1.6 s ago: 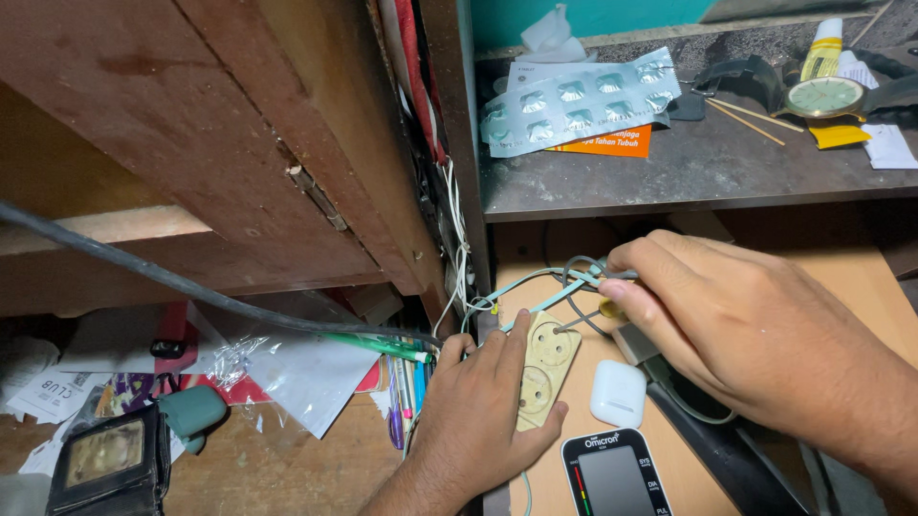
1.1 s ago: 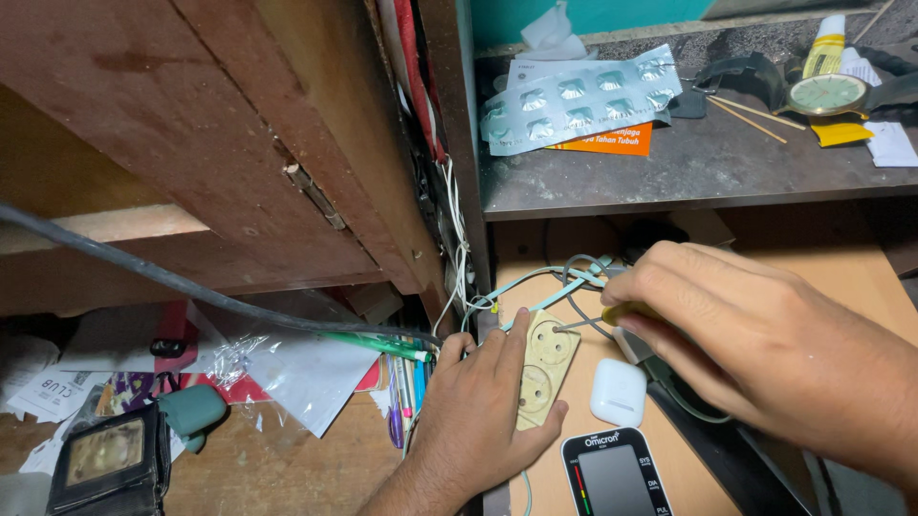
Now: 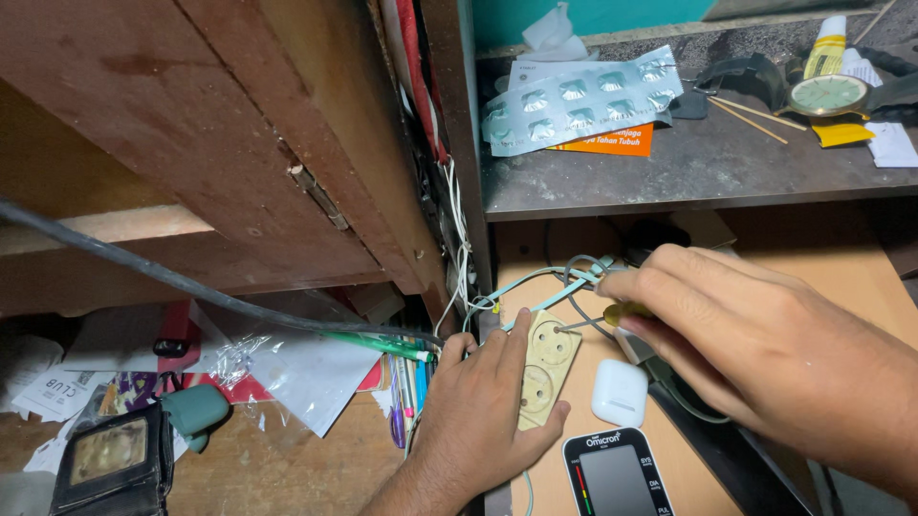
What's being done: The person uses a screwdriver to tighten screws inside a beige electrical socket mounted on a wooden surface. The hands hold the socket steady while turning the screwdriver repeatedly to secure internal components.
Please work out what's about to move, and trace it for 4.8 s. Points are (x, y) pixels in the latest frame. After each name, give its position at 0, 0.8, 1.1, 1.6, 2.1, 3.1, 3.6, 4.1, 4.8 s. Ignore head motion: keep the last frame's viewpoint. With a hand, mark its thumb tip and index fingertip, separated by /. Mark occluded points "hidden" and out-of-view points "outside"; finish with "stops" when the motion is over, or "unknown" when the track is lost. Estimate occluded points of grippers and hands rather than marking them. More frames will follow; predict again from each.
yellow-handled screwdriver: (617, 312) (607, 305) (610, 314) (621, 312) (617, 316) (617, 314) (623, 314) (627, 296) (617, 319)
right hand: (632, 341)/(615, 295) (615, 302)/(626, 277) (625, 329)/(616, 291) (633, 341)/(612, 293) (628, 325)/(623, 286) (632, 326)/(620, 292) (645, 340)/(623, 302) (618, 316)/(621, 274) (637, 347)/(612, 299)

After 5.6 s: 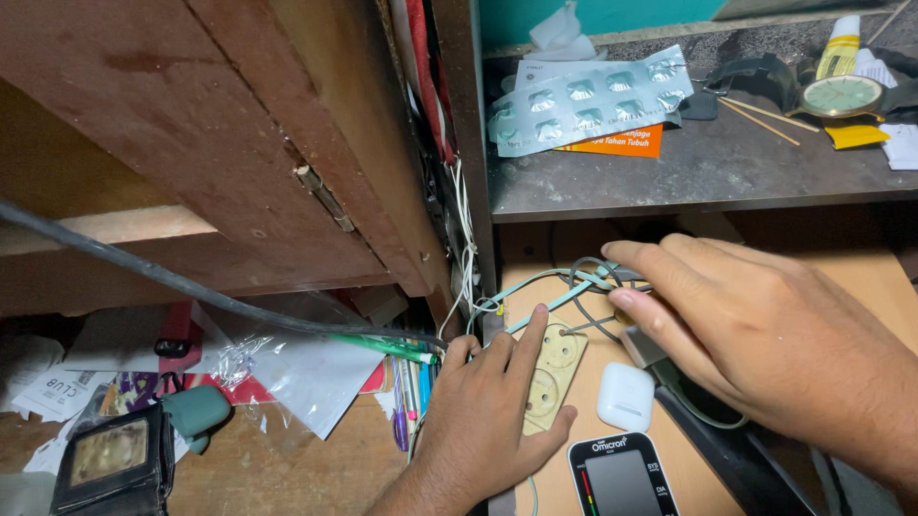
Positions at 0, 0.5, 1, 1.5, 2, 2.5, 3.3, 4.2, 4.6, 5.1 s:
right hand: (629, 306)/(625, 259) (633, 340)/(623, 292) (619, 329)/(613, 271) (648, 337)/(624, 279) (619, 324)/(612, 271) (649, 355)/(612, 299) (641, 346)/(610, 291) (638, 345)/(609, 302) (647, 353)/(614, 301) (637, 329)/(614, 281)

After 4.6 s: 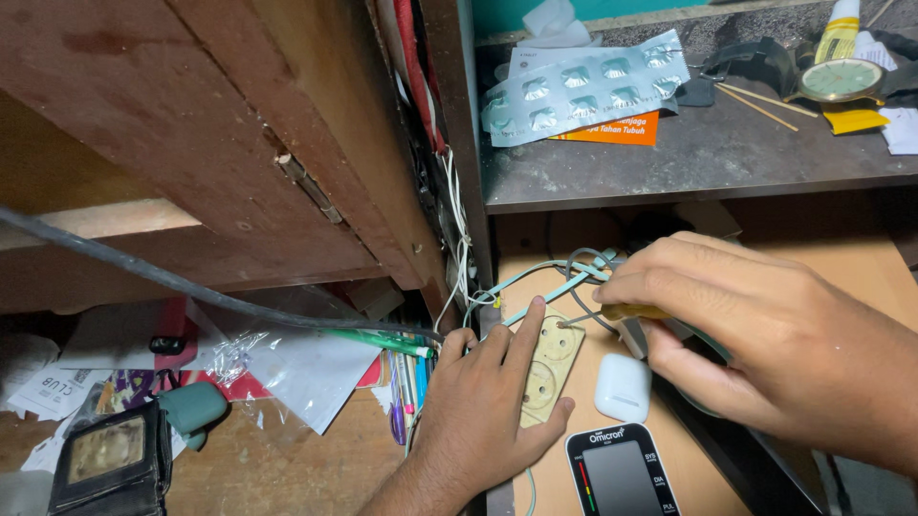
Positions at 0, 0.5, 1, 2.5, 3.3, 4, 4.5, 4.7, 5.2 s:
yellow-handled screwdriver: (617, 311) (620, 305) (622, 312) (622, 320) (621, 317) (624, 306) (628, 316) (649, 311) (594, 306)
right hand: (644, 342)/(610, 290) (634, 319)/(611, 271) (636, 344)/(601, 293) (634, 356)/(611, 311) (635, 352)/(614, 308) (624, 327)/(620, 279) (650, 359)/(614, 307) (660, 350)/(634, 291) (601, 330)/(597, 302)

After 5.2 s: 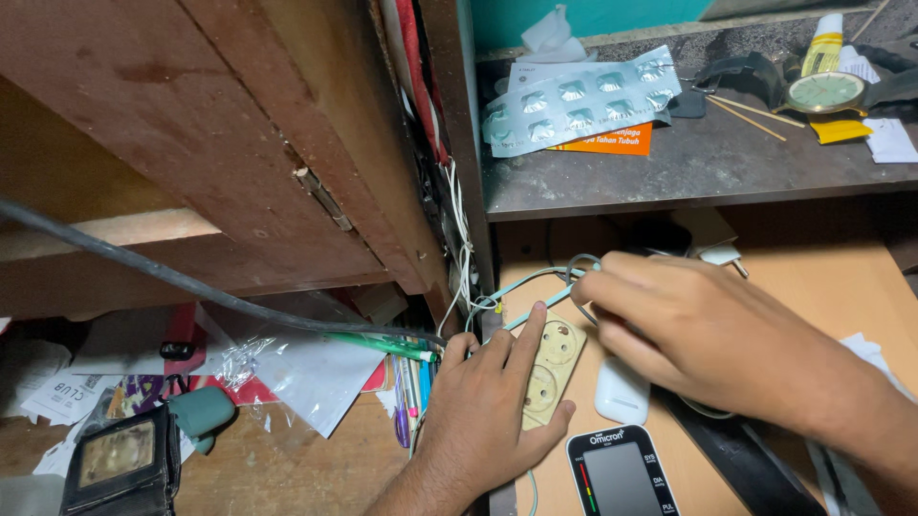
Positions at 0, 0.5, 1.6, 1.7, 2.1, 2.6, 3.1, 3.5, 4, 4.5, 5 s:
yellow-handled screwdriver: (594, 310) hidden hidden hidden hidden hidden hidden (596, 322) (617, 322) stops
right hand: (601, 333)/(597, 305) (582, 351)/(563, 323) (567, 346)/(570, 326) (571, 347)/(570, 326) (573, 348)/(566, 324) (563, 351)/(550, 322) (578, 350)/(565, 325) (584, 337)/(587, 324) (598, 339)/(613, 334) (597, 338)/(608, 329) (599, 337)/(606, 325)

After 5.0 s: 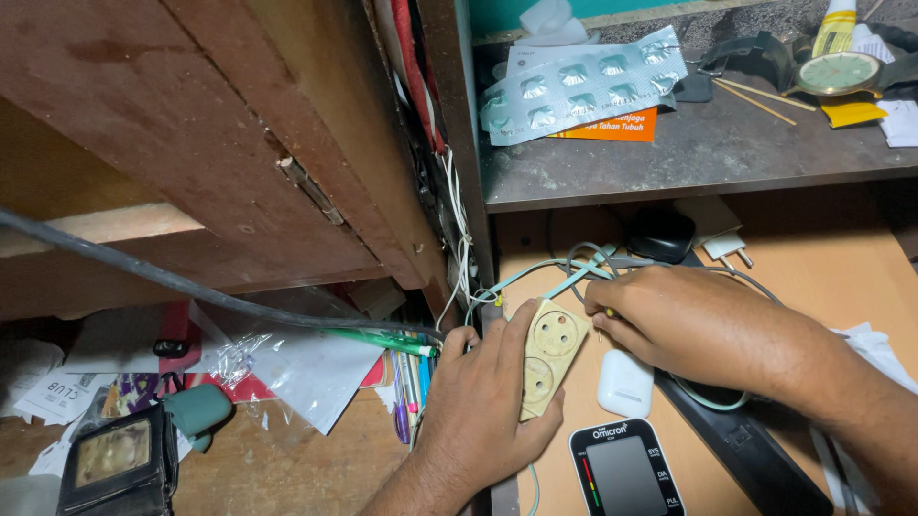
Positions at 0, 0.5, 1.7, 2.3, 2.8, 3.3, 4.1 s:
yellow-handled screwdriver: (610, 312) (615, 316) (609, 296) (599, 343) (574, 351) (570, 364) (548, 395)
left hand: (554, 401)/(524, 300) (584, 404)/(533, 295) (562, 407)/(521, 302) (569, 414)/(535, 309) (563, 416)/(526, 319) (569, 417)/(522, 316) (568, 417)/(519, 315)
right hand: (597, 329)/(604, 317) (596, 339)/(588, 314) (604, 325)/(592, 295) (575, 386)/(586, 298) (548, 396)/(562, 321) (547, 408)/(563, 335) (530, 443)/(537, 354)

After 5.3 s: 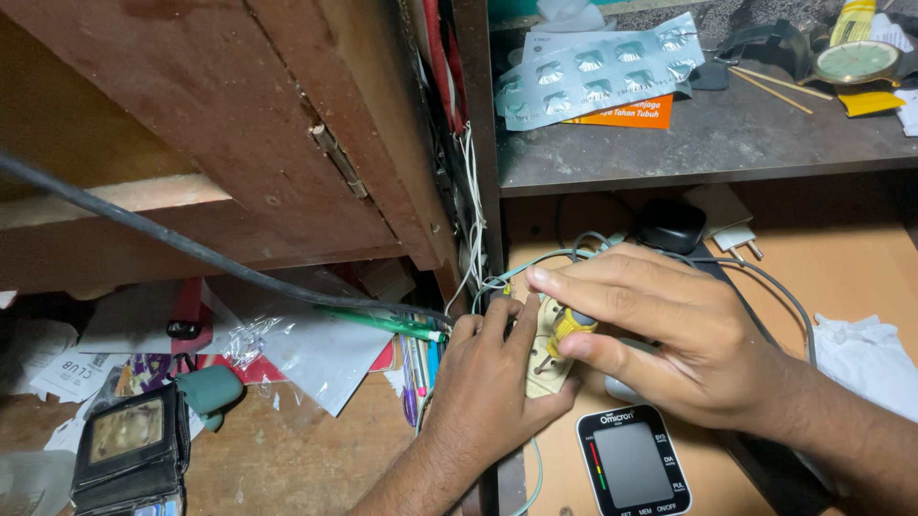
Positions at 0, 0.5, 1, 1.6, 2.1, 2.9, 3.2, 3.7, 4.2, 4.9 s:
yellow-handled screwdriver: (568, 335) (566, 340) (563, 345) (565, 361) (570, 355) (571, 322) (574, 325) (563, 346) (568, 329) (567, 335)
left hand: (571, 387)/(534, 295) (570, 385)/(540, 321) (564, 386)/(541, 333) (575, 393)/(536, 311) (575, 388)/(535, 324) (570, 381)/(540, 323) (568, 384)/(538, 324) stops
right hand: (565, 351)/(541, 274) (571, 365)/(551, 307) (565, 372)/(555, 315) (550, 403)/(558, 318) (569, 391)/(561, 332) (577, 335)/(551, 267) (570, 344)/(582, 298) (583, 386)/(563, 337) (608, 326)/(588, 305) (601, 364)/(580, 320)

